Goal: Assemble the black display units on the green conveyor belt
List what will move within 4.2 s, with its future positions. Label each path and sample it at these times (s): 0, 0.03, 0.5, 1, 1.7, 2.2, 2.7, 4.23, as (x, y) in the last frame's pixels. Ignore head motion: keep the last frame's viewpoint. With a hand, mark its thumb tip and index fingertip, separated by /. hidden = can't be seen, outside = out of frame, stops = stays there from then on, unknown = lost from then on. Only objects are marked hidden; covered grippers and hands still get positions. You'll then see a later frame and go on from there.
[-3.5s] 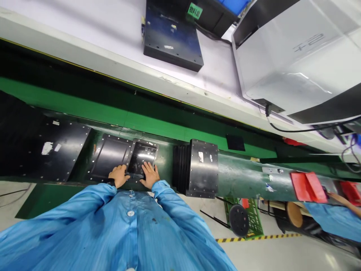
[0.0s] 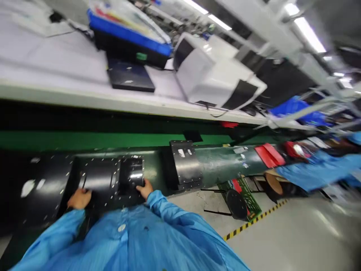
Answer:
black hinged panel fixture: (113, 181) (113, 182) (129, 180) (132, 178) (183, 161) (187, 164) stops
black hinged panel fixture: (44, 188) (44, 188) (44, 188) (44, 188) (44, 188) (44, 188) (44, 188) (114, 175)
left hand: (89, 190)/(83, 194) (89, 190)/(83, 194) (118, 188)/(116, 187) (122, 185)/(120, 184) (174, 175)/(173, 174) (181, 179)/(181, 173) (145, 168)/(146, 165) (114, 175)/(113, 173)
right hand: (136, 188)/(141, 180) (137, 188)/(141, 180) (136, 176)/(136, 175) (139, 176)/(143, 171) (191, 159)/(195, 154) (193, 166)/(197, 164) (188, 163)/(194, 160) (112, 168)/(116, 168)

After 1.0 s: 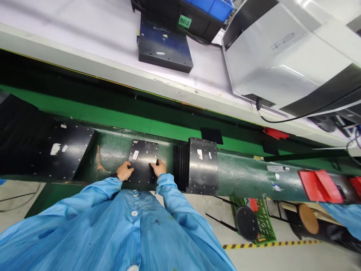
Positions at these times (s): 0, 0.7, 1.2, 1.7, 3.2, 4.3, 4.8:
black hinged panel fixture: (142, 163) (202, 163) (205, 167) (209, 169) stops
black hinged panel fixture: (67, 152) (67, 152) (67, 152) (67, 152) (126, 157) (134, 159) (132, 163)
glossy black sheet: (212, 135) (212, 135) (212, 135) (212, 135) (212, 135) (212, 135) (188, 126)
left hand: (132, 168)/(130, 166) (187, 177)/(186, 175) (193, 183)/(196, 176) (156, 160)/(158, 157) (125, 157)/(125, 155) (110, 161)/(106, 155) (108, 166)/(106, 162)
right hand: (150, 164)/(154, 159) (212, 164)/(219, 158) (211, 171)/(216, 169) (207, 167)/(215, 166) (125, 150)/(129, 150) (155, 164)/(157, 163) unknown

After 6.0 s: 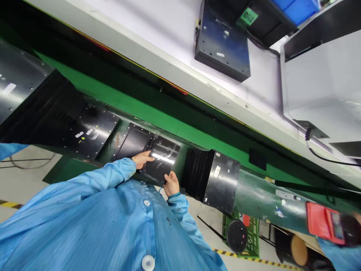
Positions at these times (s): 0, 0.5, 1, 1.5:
glossy black sheet: (161, 160) (171, 157) (172, 154) (169, 152)
left hand: (155, 160)/(159, 154) (157, 158)/(157, 155) (151, 162)/(148, 155) (147, 159)/(146, 156)
right hand: (164, 175)/(169, 177) (159, 180)/(161, 163) (158, 177)/(159, 161) (166, 162)/(167, 156)

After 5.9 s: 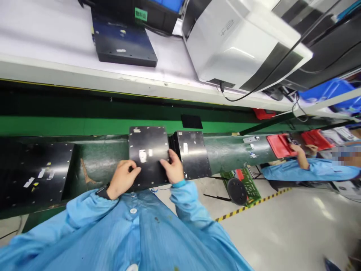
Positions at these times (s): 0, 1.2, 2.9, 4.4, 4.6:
black hinged panel fixture: (149, 156) (197, 155) stops
black hinged panel fixture: (42, 175) (37, 176) (119, 165) (78, 164) (78, 164)
glossy black sheet: (191, 121) (191, 121) (191, 121) (152, 157) (149, 162)
left hand: (138, 168)/(136, 170) (64, 186)/(63, 182) unknown
right hand: (162, 159)/(168, 149) (89, 172)/(94, 169) (143, 166)/(149, 162) (142, 173)/(144, 167) (140, 183)/(143, 176)

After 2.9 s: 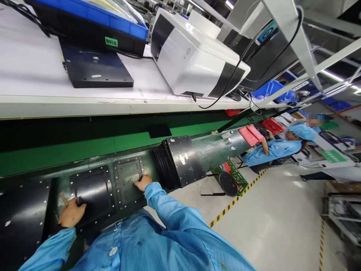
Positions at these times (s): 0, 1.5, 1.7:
black hinged panel fixture: (108, 190) (59, 202) (59, 202)
glossy black sheet: (160, 130) (134, 174) (131, 182)
right hand: (135, 183)/(141, 178) (135, 193)/(136, 185) (136, 204)/(137, 195)

